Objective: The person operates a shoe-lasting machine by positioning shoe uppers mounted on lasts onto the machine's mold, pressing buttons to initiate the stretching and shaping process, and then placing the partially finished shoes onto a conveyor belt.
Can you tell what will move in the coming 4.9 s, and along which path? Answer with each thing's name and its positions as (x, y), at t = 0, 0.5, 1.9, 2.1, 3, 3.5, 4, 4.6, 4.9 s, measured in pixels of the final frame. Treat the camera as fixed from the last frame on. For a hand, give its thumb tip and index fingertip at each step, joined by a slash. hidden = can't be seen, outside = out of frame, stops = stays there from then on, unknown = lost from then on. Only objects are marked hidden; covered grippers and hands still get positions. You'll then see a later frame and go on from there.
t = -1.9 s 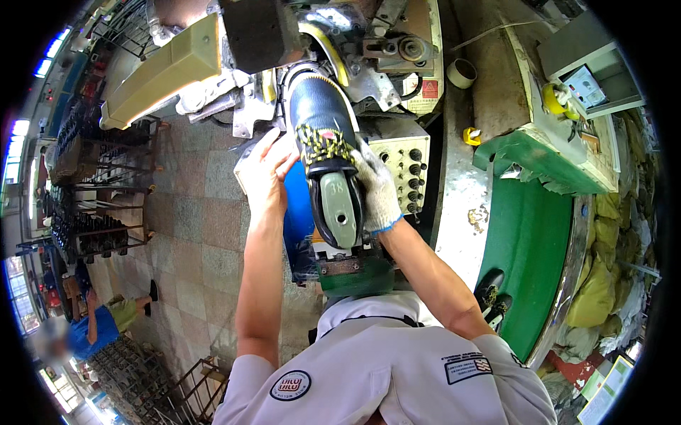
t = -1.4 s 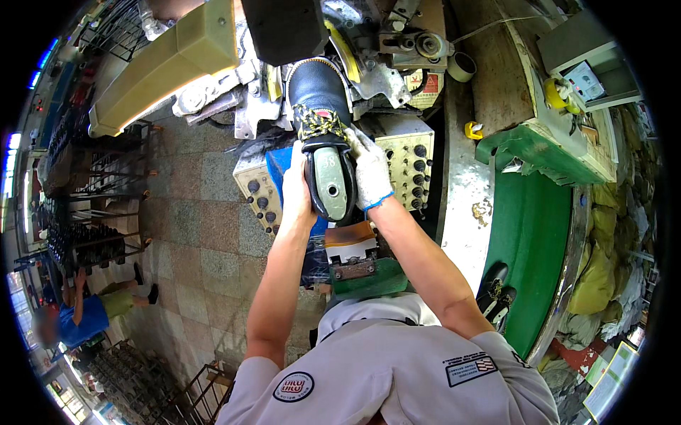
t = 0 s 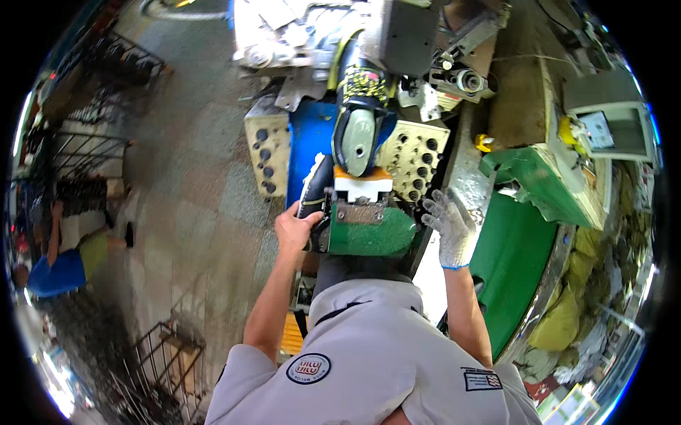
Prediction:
black laced shoe with yellow stitching on last: (314, 189) (396, 202) (476, 302) (464, 303) stops
black laced shoe with orange stitching on last: hidden hidden (517, 200) (517, 200) (493, 215) (394, 149) (369, 99) stops
left hand: (320, 215)/(308, 203) (401, 269)/(383, 232) (499, 254)/(486, 250) (462, 237)/(451, 237) (454, 188)/(446, 178) (354, 132)/(346, 121) (337, 96)/(350, 100) (332, 91)/(356, 106) (334, 96)/(359, 103)
right hand: (453, 206)/(448, 192) (458, 201)/(430, 163) (512, 287)/(507, 281) (497, 267)/(500, 275) (499, 231)/(487, 210) (419, 148)/(399, 135) (391, 98)/(380, 92) (392, 97)/(372, 97) (388, 101)/(372, 103)

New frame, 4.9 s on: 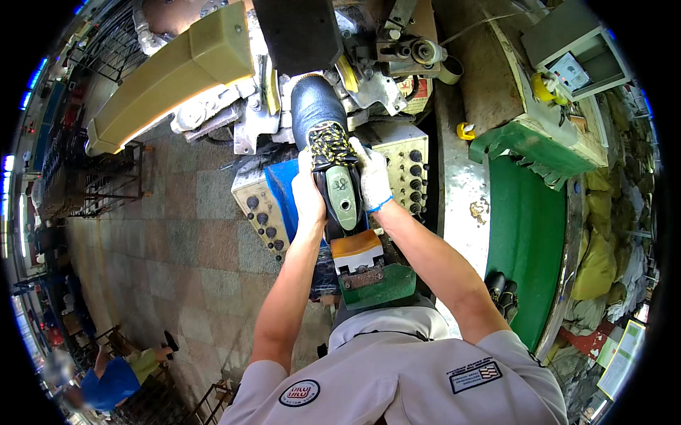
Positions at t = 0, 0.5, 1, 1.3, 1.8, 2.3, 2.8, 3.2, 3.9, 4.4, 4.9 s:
black laced shoe with orange stitching on last: hidden (328, 225) (310, 240) (315, 266) (473, 290) (488, 294) (486, 292) (483, 284) (487, 272) (503, 275) (495, 277)
black laced shoe with orange stitching on last: (329, 152) (331, 158) (331, 158) (331, 158) (331, 158) (331, 158) (331, 158) hidden hidden hidden (314, 221)
left hand: (300, 155)/(326, 151) (339, 243)/(318, 235) (330, 253)/(307, 246) (339, 296)/(289, 273) (484, 209)/(477, 222) (501, 252)/(493, 265) (500, 263)/(489, 265) (496, 257)/(485, 254) (502, 249)/(490, 245) (355, 235)/(346, 226) (316, 249)/(320, 242)
right hand: (353, 142)/(339, 147) (460, 213)/(450, 202) (451, 221)/(442, 204) (373, 295)/(369, 231) (486, 290)/(470, 229) (498, 298)/(483, 244) (495, 274)/(486, 237) (488, 276)/(485, 233) (506, 260)/(492, 232) (509, 248)/(509, 247) (465, 276)/(475, 262)

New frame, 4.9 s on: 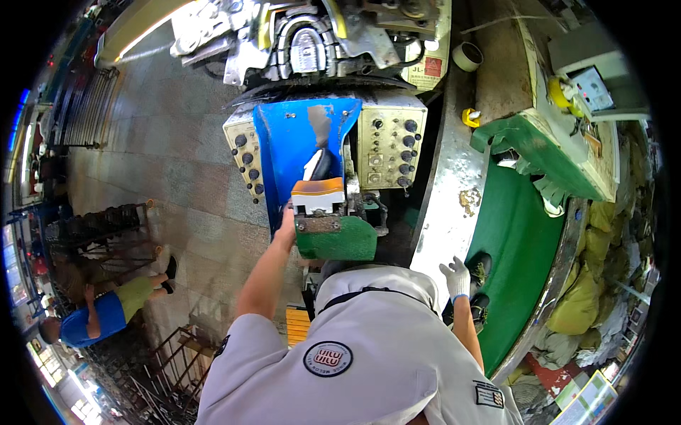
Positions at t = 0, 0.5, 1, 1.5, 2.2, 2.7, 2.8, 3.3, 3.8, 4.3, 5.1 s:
black laced shoe with orange stitching on last: (317, 166) (332, 129) (450, 190) (453, 243) (478, 293) stops
black laced shoe with orange stitching on last: hidden hidden (524, 177) (524, 177) (524, 177) (515, 184) (517, 188) (441, 161) (342, 107) (328, 84) (327, 85)
left hand: (311, 192)/(317, 188) (330, 157)/(318, 140) (441, 201)/(431, 166) (494, 242)/(482, 236) (335, 175)/(329, 167) (349, 184)/(343, 181) (348, 186)/(341, 182) (398, 127)/(397, 122) (310, 98)/(302, 85) (308, 94)/(335, 98) (311, 92)/(333, 95)
right hand: (447, 269)/(462, 261) (463, 221)/(475, 210) (501, 195)/(476, 158) (502, 252)/(491, 237) (510, 207)/(511, 215) (519, 178)/(517, 177) (518, 186)/(513, 181) (452, 170)/(432, 155) (372, 109)/(362, 98) (356, 88)/(354, 82) (356, 92)/(346, 98)

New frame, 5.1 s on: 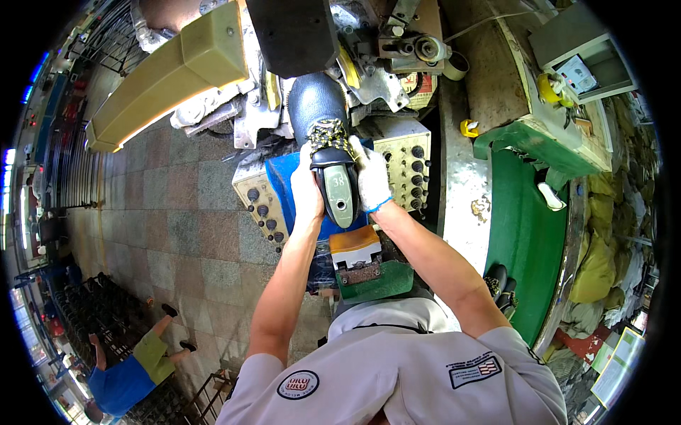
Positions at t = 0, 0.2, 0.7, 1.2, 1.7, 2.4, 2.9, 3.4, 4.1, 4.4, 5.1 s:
black laced shoe with orange stitching on last: (328, 149) (327, 151) (333, 167) (333, 167) (333, 167) (333, 167) (333, 167) hidden hidden hidden hidden
black laced shoe with yellow stitching on last: (550, 195) (550, 195) (550, 195) (550, 195) (549, 198) (531, 208) (440, 201) (377, 197) (345, 163) (333, 150) (327, 149)
left hand: (303, 152)/(323, 148) (300, 154)/(320, 144) (312, 181)/(287, 166) (307, 173)/(275, 157) (285, 164)/(265, 154) (288, 181)/(260, 169) (308, 213)/(288, 195) (314, 158)/(317, 155) (281, 130)/(283, 127) (301, 147)/(292, 128) (292, 151)/(320, 151)
right hand: (350, 142)/(337, 148) (350, 142)/(338, 146) (461, 206)/(450, 201) (503, 229)/(495, 229) (543, 190)/(536, 199) (525, 224)/(508, 208) (456, 198)/(430, 189) (404, 184)/(381, 176) (374, 148)/(354, 141) (358, 134)/(350, 124) (350, 134)/(341, 130)

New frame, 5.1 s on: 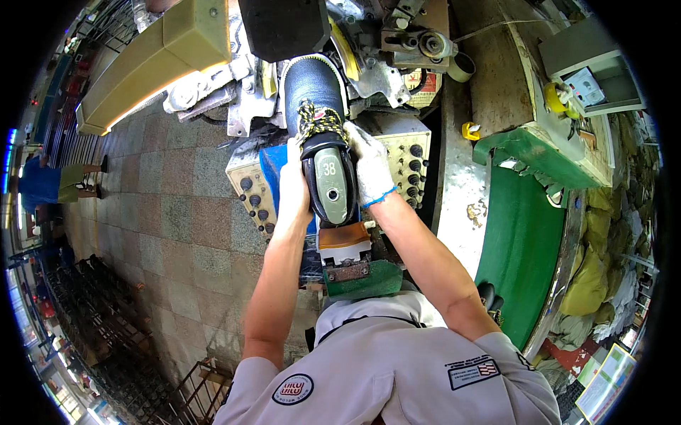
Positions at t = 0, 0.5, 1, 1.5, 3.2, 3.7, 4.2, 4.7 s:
black laced shoe with orange stitching on last: hidden hidden hidden (329, 210) (482, 258) (488, 283) stops
black laced shoe with yellow stitching on last: (320, 140) (320, 141) (321, 151) (321, 151) (321, 151) (321, 151) (295, 221) (302, 209)
left hand: (285, 141)/(315, 143) (289, 141)/(323, 142) (296, 181)/(296, 176) (336, 232)/(315, 216) (511, 228)/(498, 210) (396, 219)/(385, 204) (303, 225)/(290, 229) (319, 222)/(291, 204)
right hand: (346, 127)/(337, 122) (348, 129)/(334, 134) (418, 159)/(395, 146) (460, 213)/(447, 209) (519, 253)/(513, 227) (491, 250)/(497, 247) (457, 261)/(462, 250) (451, 255)/(459, 240)

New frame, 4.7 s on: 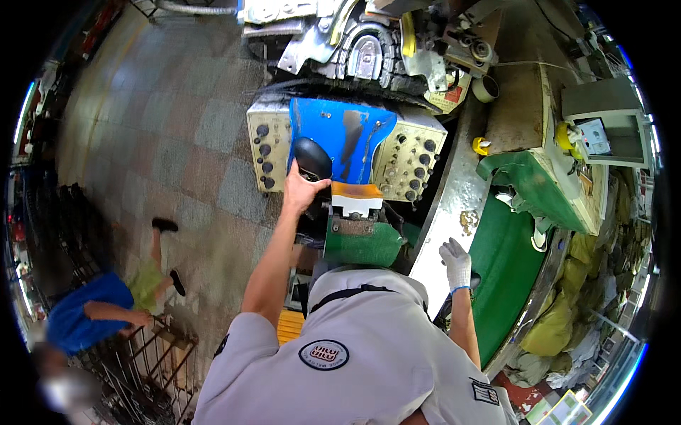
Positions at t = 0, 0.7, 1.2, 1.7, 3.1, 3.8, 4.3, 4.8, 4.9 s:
black laced shoe with yellow stitching on last: (312, 168) (393, 152) (433, 198) (450, 222) (474, 309) stops
black laced shoe with yellow stitching on last: (509, 199) (509, 199) (509, 199) (509, 199) (508, 203) (521, 206) (474, 169) (391, 109) (384, 99)
left hand: (328, 181)/(305, 157) (419, 184)/(411, 124) (495, 203)/(500, 171) (514, 198)/(511, 212) (354, 192)/(353, 189) (375, 195)/(374, 187) (404, 121)/(406, 117) (348, 106)/(330, 89) (344, 99)/(331, 84)
right hand: (441, 249)/(450, 239) (408, 227)/(468, 190) (432, 270)/(476, 241) (462, 304)/(475, 263) (498, 192)/(495, 212) (469, 237)/(503, 226) (472, 193)/(428, 164) (400, 120)/(384, 110) (395, 111)/(381, 101)

